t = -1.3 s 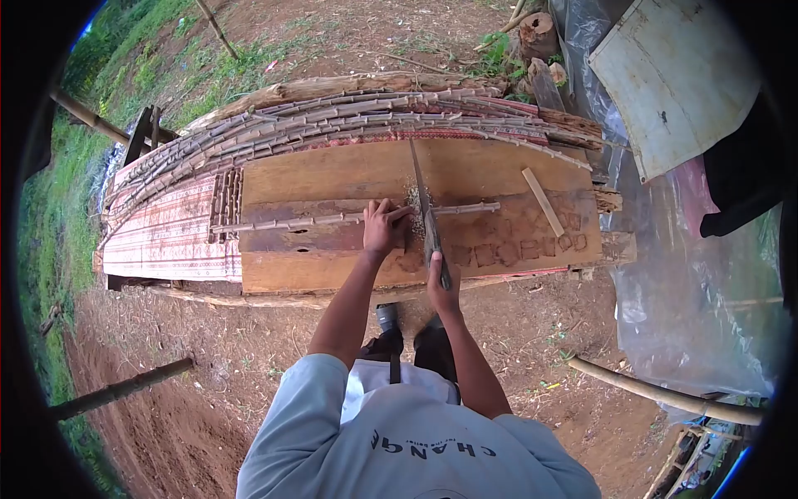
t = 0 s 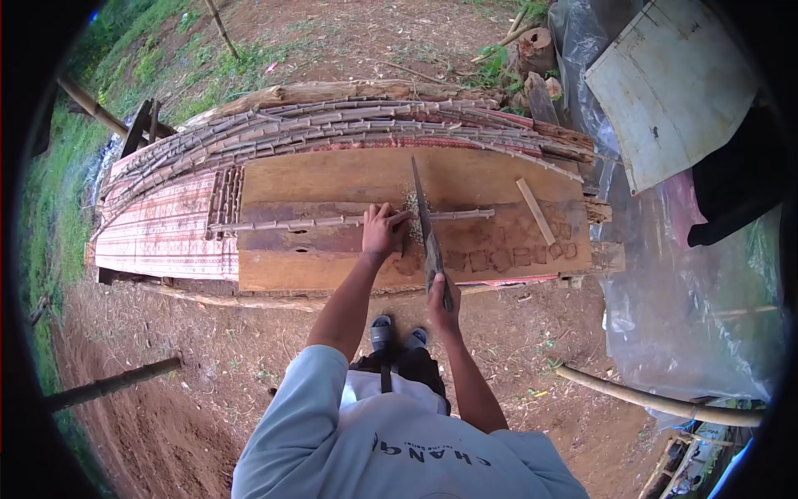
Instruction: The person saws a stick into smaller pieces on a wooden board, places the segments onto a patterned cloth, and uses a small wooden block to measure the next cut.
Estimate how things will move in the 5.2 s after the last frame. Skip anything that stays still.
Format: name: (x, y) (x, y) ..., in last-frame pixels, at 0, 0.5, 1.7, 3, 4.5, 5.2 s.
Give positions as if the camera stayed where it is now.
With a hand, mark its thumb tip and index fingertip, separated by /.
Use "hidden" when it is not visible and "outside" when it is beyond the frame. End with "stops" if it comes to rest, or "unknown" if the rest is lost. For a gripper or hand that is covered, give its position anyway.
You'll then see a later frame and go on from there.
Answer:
right hand: (437, 274)/(432, 289) (435, 264)/(430, 278) (437, 268)/(431, 283) (439, 292)/(432, 305) (434, 276)/(430, 289) (437, 276)/(429, 288)

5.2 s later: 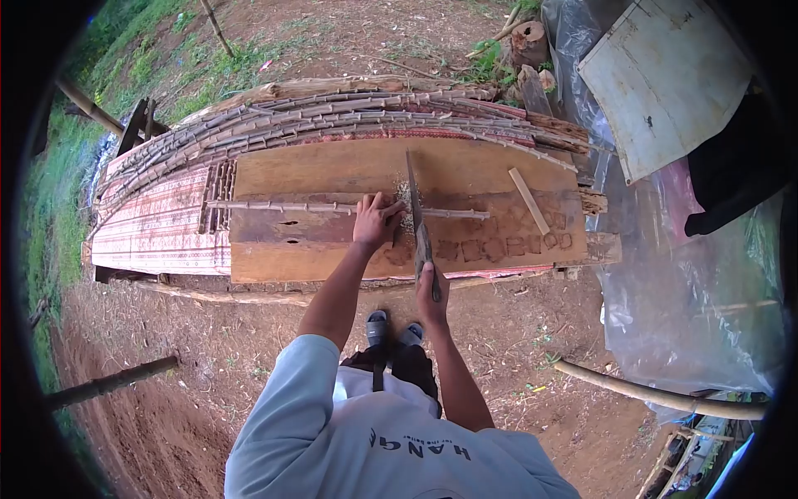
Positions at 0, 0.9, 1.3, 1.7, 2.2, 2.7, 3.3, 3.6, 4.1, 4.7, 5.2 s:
hand saw: (419, 227) (415, 226) (414, 224) (417, 231) (418, 237) (418, 227) (423, 238) (417, 244) (417, 226) (412, 213) (411, 217)
right hand: (428, 265)/(420, 277) (420, 272)/(414, 284) (421, 268)/(416, 281) (427, 279)/(421, 291) (429, 281)/(424, 295) (422, 271)/(418, 285) (435, 283)/(430, 298) (423, 292)/(417, 306) (428, 272)/(423, 289) (424, 254)/(418, 271) (421, 259)/(415, 274)

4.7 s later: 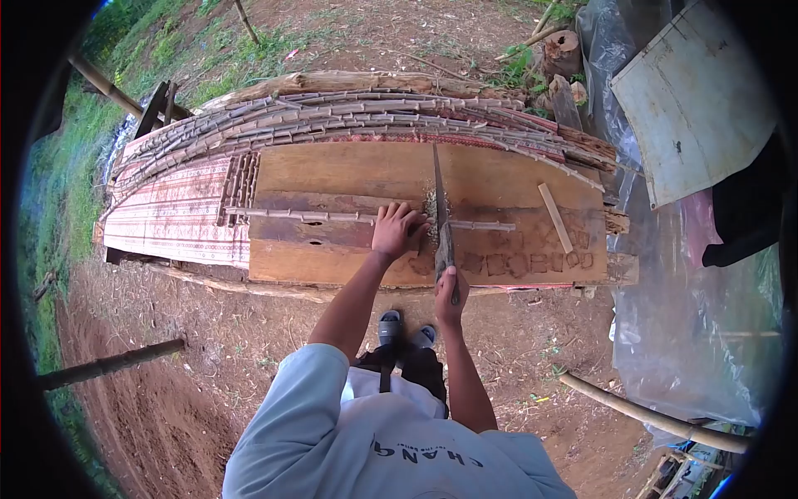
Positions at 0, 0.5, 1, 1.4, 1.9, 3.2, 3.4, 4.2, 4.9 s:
hand saw: (443, 225) (440, 229) (440, 221) (442, 224) (443, 236) (442, 220) (443, 242) (443, 231) (442, 243)
right hand: (452, 267)/(443, 284) (448, 272)/(439, 286) (449, 265)/(441, 280) (451, 265)/(445, 281) (446, 282)/(438, 296) (450, 259)/(443, 274) (447, 287)/(441, 300) (451, 275)/(443, 288) (447, 286)/(439, 298)

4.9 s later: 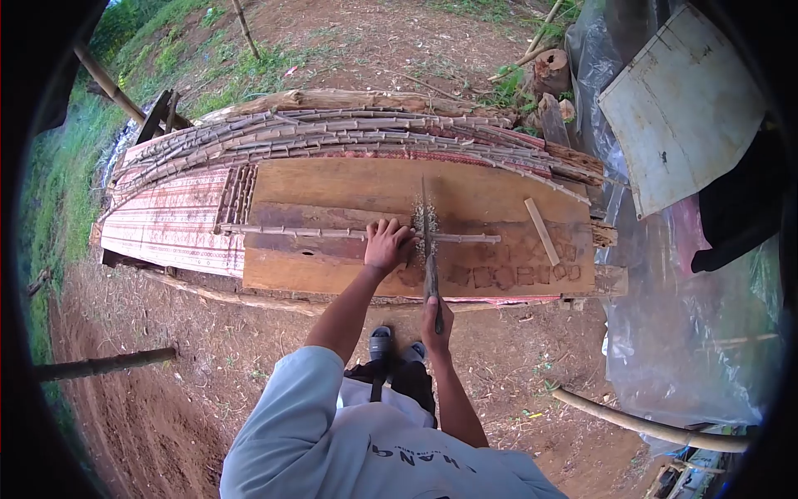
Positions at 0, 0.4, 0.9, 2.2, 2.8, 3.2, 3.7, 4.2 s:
hand saw: (429, 254) (429, 255) (429, 240) (431, 251) (430, 261) (459, 254) (486, 240) (502, 228)
long knobby stick: (357, 235) (357, 236) (358, 234) (356, 234) (350, 235) (321, 232) stops
short cut stick segment: hidden hidden hidden hidden hidden (468, 233) (474, 233) (467, 217)
left hand: (416, 241)/(407, 233) (416, 241)/(408, 234) (417, 241)/(408, 235) (418, 243)/(409, 236) (417, 239)/(408, 232) (417, 241)/(410, 229) (445, 238)/(449, 214) (447, 240)/(439, 235)
right hand: (434, 296)/(426, 308) (432, 299)/(426, 311) (435, 276)/(428, 289) (435, 292)/(428, 304) (435, 305)/(431, 319) (465, 302)/(458, 314) (491, 285)/(496, 291) (509, 271)/(514, 271)

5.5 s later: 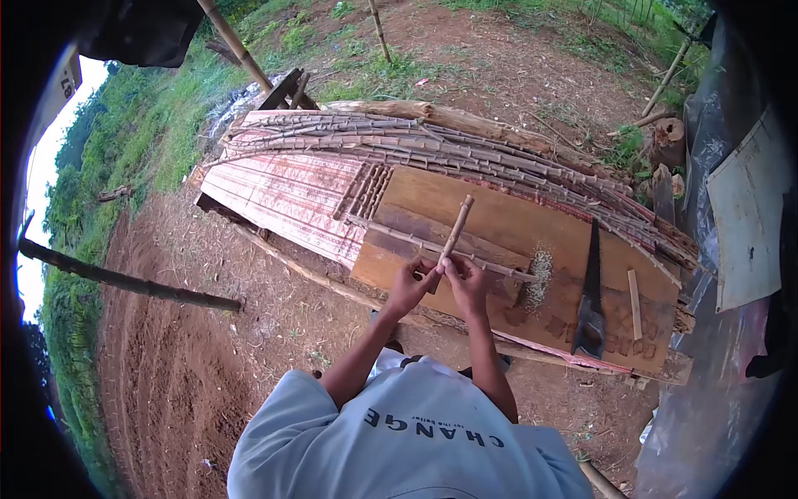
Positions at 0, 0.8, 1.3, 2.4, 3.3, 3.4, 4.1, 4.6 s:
long knobby stick: (439, 248) (439, 248) (439, 248) (439, 254) (470, 261) (482, 265) (498, 271) (501, 272)
short cut stick segment: (455, 232) (347, 187) stops
left hand: (442, 266)/(439, 269) (335, 210)/(335, 202) (337, 209)/(339, 204) (338, 213)/(341, 210) (454, 260)/(455, 244) (465, 264)/(468, 249) (491, 273)/(494, 258) (495, 282)/(497, 275)
right hand: (446, 258)/(445, 254) (351, 195)/(359, 200) (348, 197)/(357, 201) (358, 212)/(359, 209) (502, 267)/(499, 259) (519, 273)/(515, 265) (537, 282)/(539, 272) (536, 291)/(542, 281)

